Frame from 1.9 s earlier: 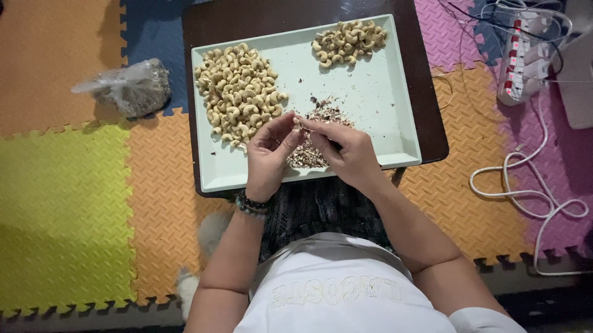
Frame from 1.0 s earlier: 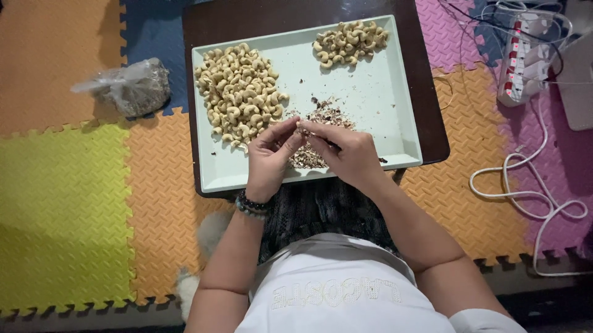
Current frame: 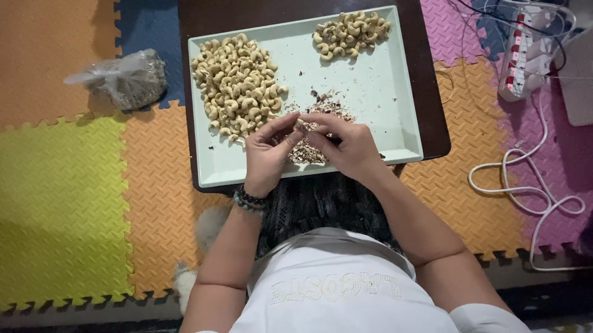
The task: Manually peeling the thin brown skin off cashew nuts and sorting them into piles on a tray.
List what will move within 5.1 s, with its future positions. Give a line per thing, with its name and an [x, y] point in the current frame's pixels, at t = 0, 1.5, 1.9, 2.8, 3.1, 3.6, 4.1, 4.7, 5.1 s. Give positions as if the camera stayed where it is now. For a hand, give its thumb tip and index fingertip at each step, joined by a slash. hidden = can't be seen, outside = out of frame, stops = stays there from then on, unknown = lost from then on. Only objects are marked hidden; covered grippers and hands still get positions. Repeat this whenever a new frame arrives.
left hand: [304, 134]/[296, 115] [308, 135]/[290, 108] [309, 135]/[290, 109] [303, 130]/[295, 115] [304, 132]/[296, 117] [308, 134]/[285, 100] [306, 134]/[284, 100] stops
right hand: [309, 135]/[302, 117] [310, 133]/[302, 110] [313, 129]/[304, 116] [310, 132]/[301, 114] [310, 131]/[301, 116] [313, 124]/[304, 114] [311, 130]/[302, 120] [309, 132]/[302, 118] [310, 121]/[302, 115]

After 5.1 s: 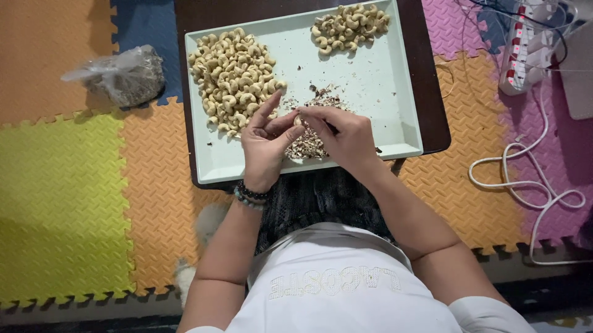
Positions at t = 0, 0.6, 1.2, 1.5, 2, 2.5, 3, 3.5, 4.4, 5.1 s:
left hand: [306, 130]/[278, 94] [299, 123]/[282, 98] [287, 118]/[289, 110] [290, 117]/[291, 109] [291, 118]/[292, 111] [294, 119]/[293, 110] [293, 124]/[294, 116] [294, 124]/[295, 115] [293, 123]/[295, 112] [293, 119]/[295, 110]
right hand: [308, 116]/[300, 111] [312, 116]/[302, 110] [305, 127]/[300, 115] [308, 124]/[298, 113] [307, 125]/[301, 117] [310, 124]/[300, 116] [309, 124]/[301, 117] [310, 130]/[302, 122] [308, 126]/[300, 111] [312, 117]/[305, 110]

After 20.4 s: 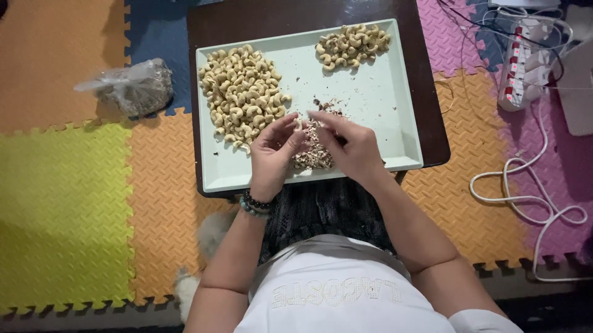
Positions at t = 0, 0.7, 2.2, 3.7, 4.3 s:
left hand: [302, 133]/[294, 115] [302, 136]/[297, 117] [306, 137]/[298, 119] [292, 124]/[294, 116] [291, 121]/[295, 115]
right hand: [319, 132]/[311, 117] [314, 136]/[307, 124] [313, 132]/[304, 117] [311, 136]/[303, 126] [310, 132]/[305, 124]

